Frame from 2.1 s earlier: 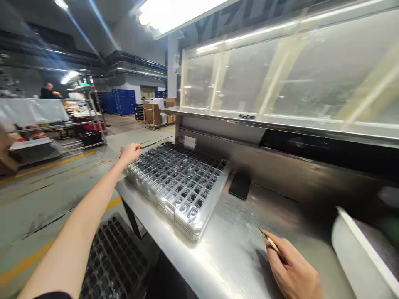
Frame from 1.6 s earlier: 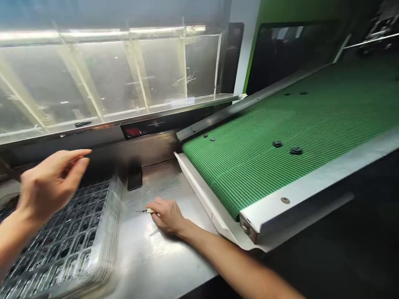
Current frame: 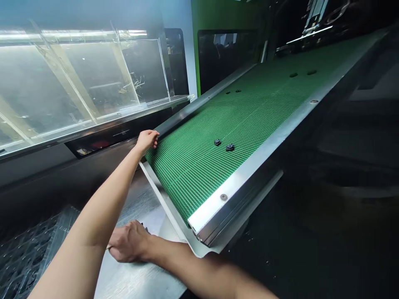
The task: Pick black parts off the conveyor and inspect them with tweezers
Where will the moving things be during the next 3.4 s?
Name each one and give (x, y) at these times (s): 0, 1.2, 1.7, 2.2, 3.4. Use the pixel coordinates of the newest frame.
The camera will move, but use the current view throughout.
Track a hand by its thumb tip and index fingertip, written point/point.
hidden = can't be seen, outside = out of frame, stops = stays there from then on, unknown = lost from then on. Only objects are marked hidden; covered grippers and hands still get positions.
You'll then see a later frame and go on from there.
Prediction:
slim metal tweezers: (109, 247) hidden hidden hidden (118, 226)
round black plastic part: (230, 148) hidden hidden (211, 144) hidden
round black plastic part: (217, 142) (205, 138) hidden hidden hidden
left hand: (159, 133)/(159, 136) (216, 137)/(208, 141) (217, 140)/(207, 144) (214, 145)/(205, 146) (121, 228)/(115, 221)

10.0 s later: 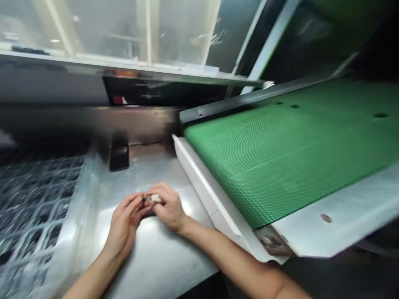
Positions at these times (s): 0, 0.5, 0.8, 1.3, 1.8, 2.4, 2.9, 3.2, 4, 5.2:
slim metal tweezers: (156, 199) (178, 178) (174, 179) (168, 188) (162, 198) (160, 201) (158, 201) (153, 191) (152, 200) (151, 198)
round black plastic part: (147, 199) (167, 219) (167, 219) (149, 200) (144, 198) (141, 199) (142, 197) (140, 196) stops
left hand: (143, 200)/(142, 196) (164, 217)/(163, 210) (170, 222)/(169, 217) (147, 202)/(152, 199) (143, 198)/(143, 196) (140, 197)/(144, 195) (141, 197)/(144, 193) (138, 196)/(140, 191) stops
right hand: (152, 203)/(143, 198) (168, 179)/(165, 175) (166, 181)/(162, 178) (157, 188)/(153, 189) (146, 201)/(146, 200) (145, 204)/(145, 193) (147, 200)/(145, 191) (154, 191)/(151, 198) (147, 201)/(143, 186) (148, 200)/(142, 188)

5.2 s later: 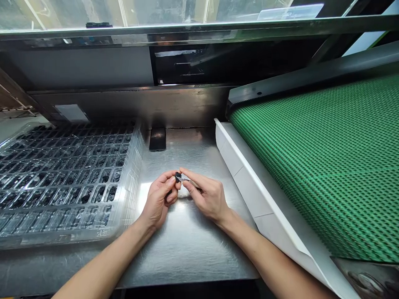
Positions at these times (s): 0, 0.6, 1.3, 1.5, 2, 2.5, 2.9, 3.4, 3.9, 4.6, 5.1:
slim metal tweezers: (190, 181) (189, 181) (200, 181) (197, 184) (181, 198) (181, 197) (200, 183) (200, 182) (200, 182) (191, 180) (191, 182)
round black plastic part: (178, 176) (177, 176) (181, 180) (177, 181) (170, 178) (173, 178) (173, 192) hidden hidden hidden hidden
round black plastic part: hidden hidden (172, 195) (171, 195) (169, 193) (172, 195) (183, 180) (184, 180) (183, 180) (179, 177) (178, 179)
left hand: (178, 176)/(180, 173) (178, 176)/(180, 173) (181, 178)/(183, 177) (178, 177)/(178, 177) (172, 176)/(168, 176) (174, 178)/(170, 177) (177, 180)/(180, 180) (183, 182)/(186, 174) (184, 181)/(187, 176) (179, 176)/(183, 175) (178, 175)/(180, 174)
right hand: (186, 182)/(181, 169) (186, 181)/(180, 169) (189, 178)/(189, 182) (187, 182)/(187, 186) (179, 198)/(170, 191) (183, 195)/(172, 191) (188, 178)/(185, 183) (189, 177)/(189, 189) (189, 179)/(191, 191) (193, 175)/(188, 183) (186, 181)/(184, 173)

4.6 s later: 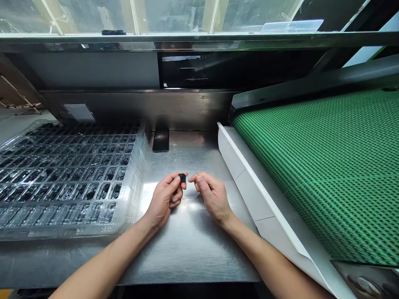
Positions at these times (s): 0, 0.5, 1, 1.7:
right hand: (196, 176)/(190, 184) (189, 181)/(187, 173) (188, 183)/(184, 171) (188, 184)/(183, 172)

